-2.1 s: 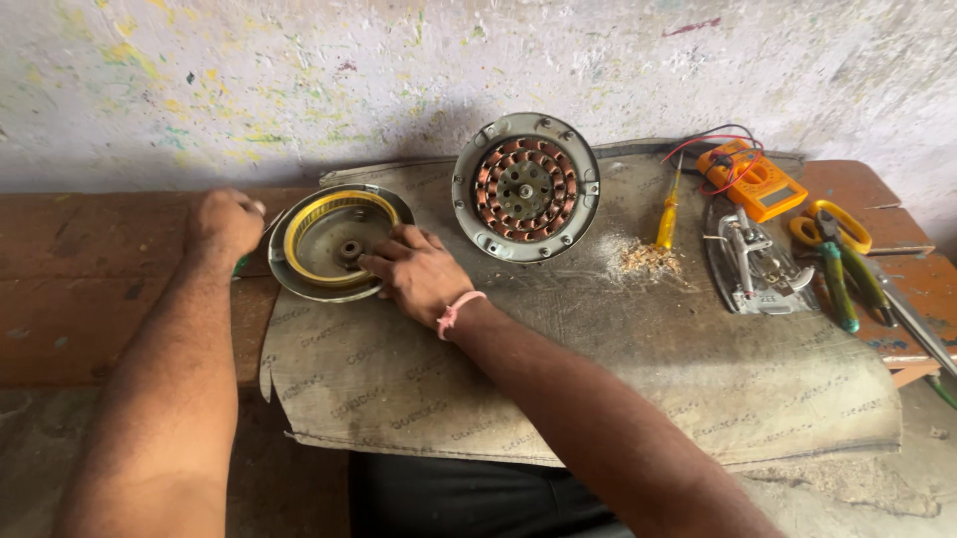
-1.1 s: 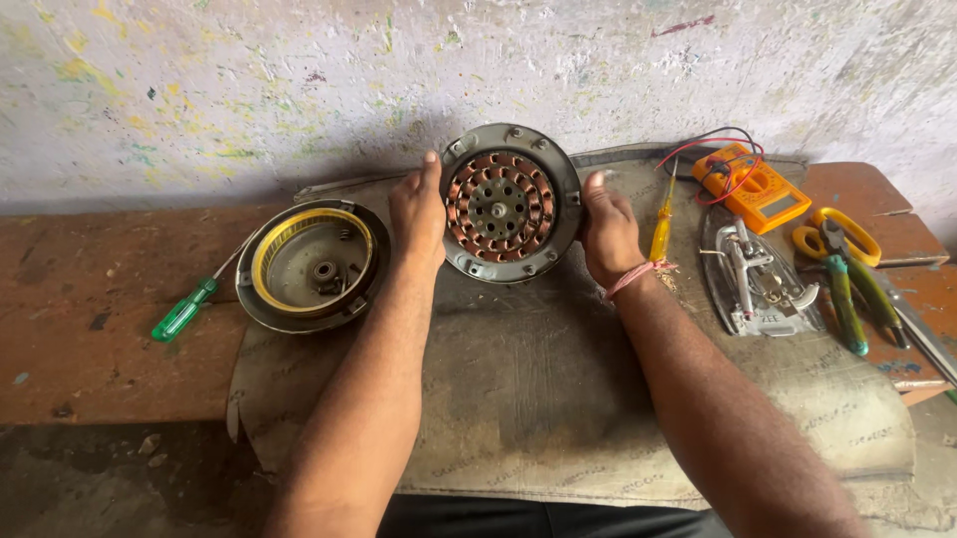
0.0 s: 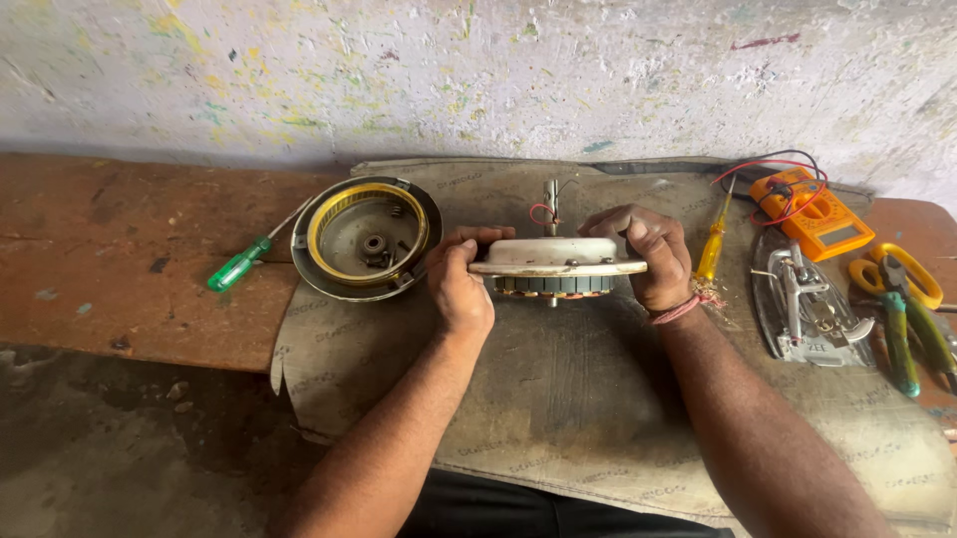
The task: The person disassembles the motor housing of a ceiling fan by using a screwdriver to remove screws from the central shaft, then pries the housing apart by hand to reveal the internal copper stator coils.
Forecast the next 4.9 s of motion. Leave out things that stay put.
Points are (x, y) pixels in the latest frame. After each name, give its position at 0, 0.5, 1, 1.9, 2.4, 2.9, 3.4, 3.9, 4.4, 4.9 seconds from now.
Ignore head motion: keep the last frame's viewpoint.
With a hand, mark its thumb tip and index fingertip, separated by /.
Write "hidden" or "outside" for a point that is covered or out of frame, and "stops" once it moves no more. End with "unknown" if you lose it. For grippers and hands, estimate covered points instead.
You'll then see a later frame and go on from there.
green-handled pliers: (906, 323) (906, 323) (906, 323) (906, 323) (906, 323) (900, 314) (796, 235) (656, 205) (654, 198) (648, 191)
left hand: (468, 247)/(495, 240) (469, 228)/(502, 232) (479, 247)/(500, 231) (471, 229)/(489, 211) (461, 216)/(488, 229) stops
right hand: (638, 230)/(598, 240) (652, 208)/(602, 228) (657, 222)/(597, 228) (637, 212)/(570, 233) (798, 245)/(830, 238) (869, 332)/(919, 347) (800, 285)/(796, 240) (661, 245)/(660, 193) (669, 247)/(666, 189) (658, 232)/(655, 179)

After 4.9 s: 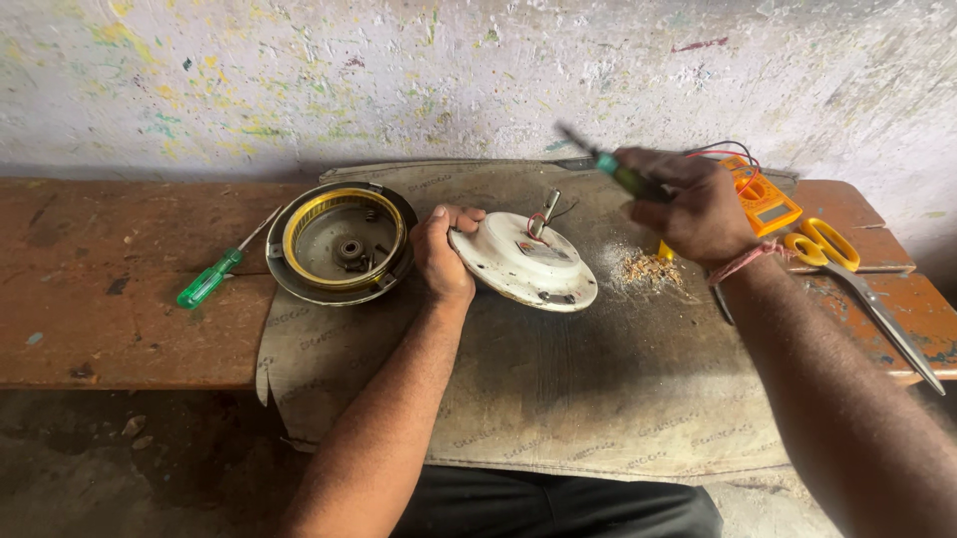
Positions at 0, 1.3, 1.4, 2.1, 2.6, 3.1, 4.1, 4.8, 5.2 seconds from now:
fan motor half with copper stator and white cover: (523, 260) (526, 247) (531, 242) (540, 215) (528, 220) (532, 244) stops
green-handled pliers: (618, 169) (646, 223) stops
left hand: (438, 212)/(464, 228) (426, 204)/(452, 225) (434, 205)/(459, 218) (466, 194)/(507, 207) (455, 194)/(486, 204) (482, 210)/(489, 204) (546, 200)/(506, 211) (539, 199)/(490, 197) (495, 185)/(486, 220)
right hand: (624, 212)/(618, 164) (596, 232)/(590, 240) (598, 227)/(596, 235) (589, 140)/(596, 161) (598, 168)/(591, 176) (598, 223)/(596, 213) (592, 226)/(595, 223) (588, 229)/(593, 225) (592, 229)/(592, 231)

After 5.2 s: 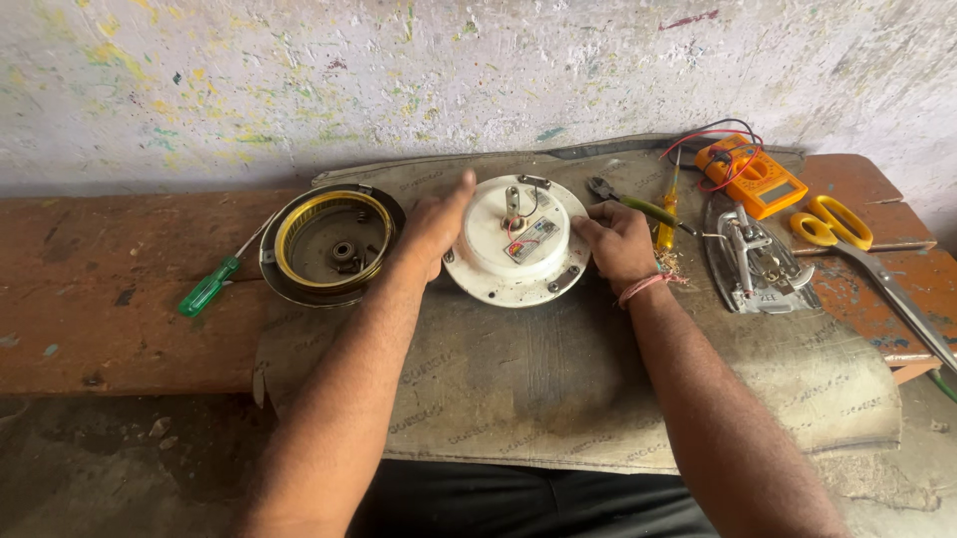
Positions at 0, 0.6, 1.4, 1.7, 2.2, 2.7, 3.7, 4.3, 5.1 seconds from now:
fan motor half with copper stator and white cover: (516, 241) (512, 213) (514, 231) (517, 227) (522, 220) (513, 212) (516, 215) (514, 211) (516, 206)
left hand: (473, 181)/(471, 215) (409, 179)/(437, 206) (456, 207)/(470, 215) (450, 213)/(466, 215) (448, 215)/(464, 216) (455, 187)/(459, 167) (461, 182)/(475, 199) stops
right hand: (576, 219)/(578, 220) (579, 215)/(583, 191) (584, 206)/(592, 208) (578, 206)/(588, 205) (614, 192)/(586, 176) (588, 190)/(568, 170) (589, 185)/(567, 189) (575, 172)/(558, 181) (574, 169)/(558, 174)

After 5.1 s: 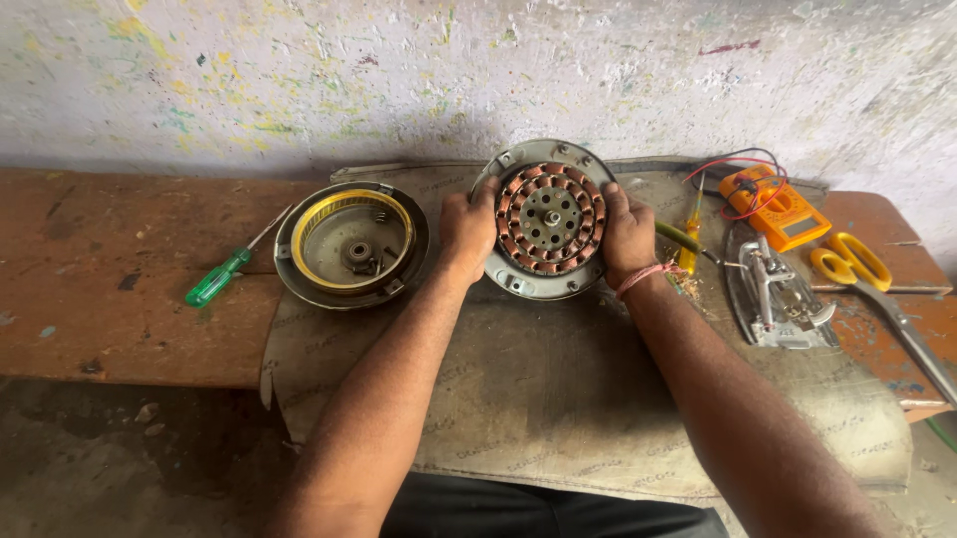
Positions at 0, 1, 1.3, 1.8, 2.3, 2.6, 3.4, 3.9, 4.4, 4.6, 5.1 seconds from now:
fan motor half with copper stator and white cover: (547, 218) (543, 217) (527, 206) (551, 215) (537, 206) (531, 200) (530, 195) (525, 195) stops
left hand: (491, 183)/(501, 205) (485, 178)/(494, 196) (472, 177)/(475, 193) (515, 195)/(507, 182) (500, 181)/(497, 177) (486, 181)/(488, 170) (484, 175)/(488, 166) (470, 169)/(481, 163) (467, 173)/(479, 167) stops
right hand: (612, 186)/(592, 189) (629, 188)/(594, 195) (612, 186)/(574, 182) (616, 187)/(580, 186) (609, 192)/(581, 182) (597, 197)/(579, 188) (609, 188)/(580, 184) (593, 202)/(578, 192) (591, 200)/(578, 190) (590, 198)/(575, 189) (582, 210)/(578, 182)

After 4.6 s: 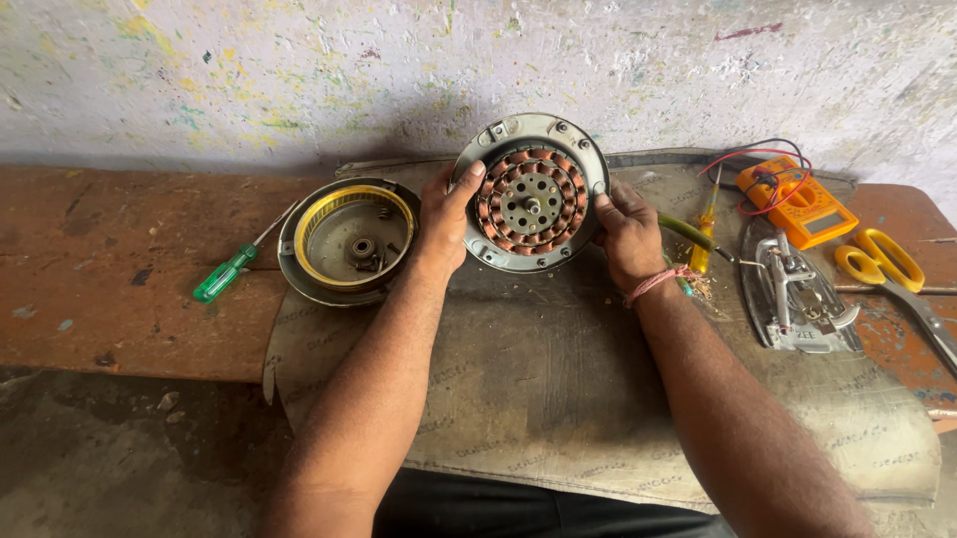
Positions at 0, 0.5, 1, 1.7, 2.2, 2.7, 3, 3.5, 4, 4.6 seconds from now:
fan housing half with yellow rotor ring: (353, 241) (353, 241) (355, 240) (313, 224) (293, 222) stops
left hand: (476, 167)/(485, 162) (469, 165)/(482, 167) (435, 262)/(398, 225) (368, 259)/(348, 234) (358, 257)/(324, 228) (461, 161)/(467, 185) (466, 159)/(480, 170) (472, 167)/(478, 173) (485, 179)/(485, 176) (481, 182)/(487, 175)
right hand: (599, 194)/(584, 184) (591, 206)/(587, 178) (584, 218)/(583, 189) (582, 222)/(583, 193) (586, 224)/(588, 195) (588, 222)/(587, 199) (588, 221)/(589, 193) (583, 221)/(588, 206) (585, 226)/(582, 195) (586, 221)/(581, 190)

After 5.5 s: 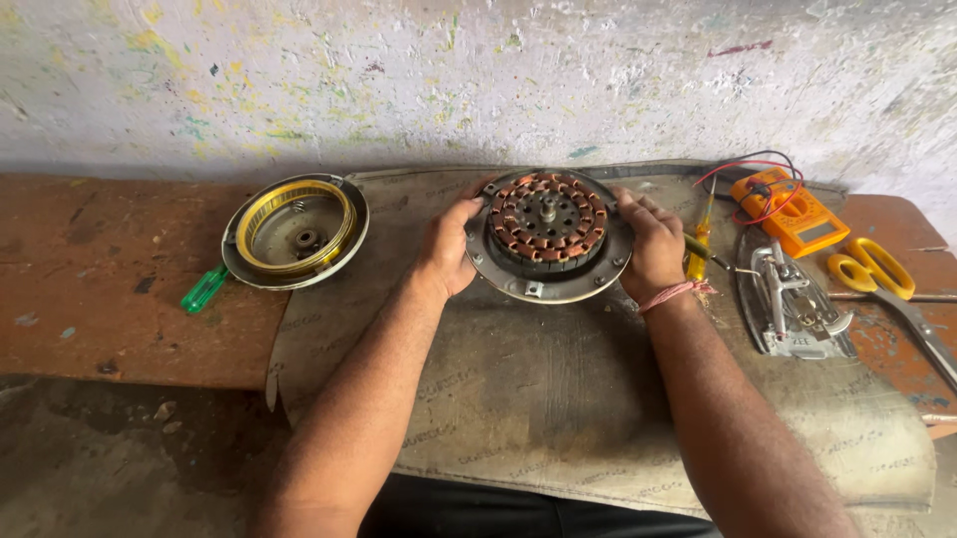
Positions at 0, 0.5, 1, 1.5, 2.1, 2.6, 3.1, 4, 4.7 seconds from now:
fan motor half with copper stator and white cover: (547, 233) (554, 214) (534, 219) (549, 211) (549, 229) (551, 201) (559, 212) (568, 208) (574, 196)
left hand: (476, 197)/(501, 178) (469, 188)/(504, 162) (469, 198)/(496, 199) (458, 177)/(506, 179) (464, 180)/(511, 189) (486, 202)/(501, 203) (469, 185)/(501, 194) (472, 188)/(501, 200) (474, 189)/(502, 203)
right hand: (628, 198)/(613, 190) (642, 176)/(623, 185) (620, 199)/(604, 207) (623, 190)/(592, 183) (602, 251)/(569, 232) (594, 240)/(576, 218) (596, 245)/(588, 224) (601, 242)/(585, 220) (612, 235)/(598, 206)

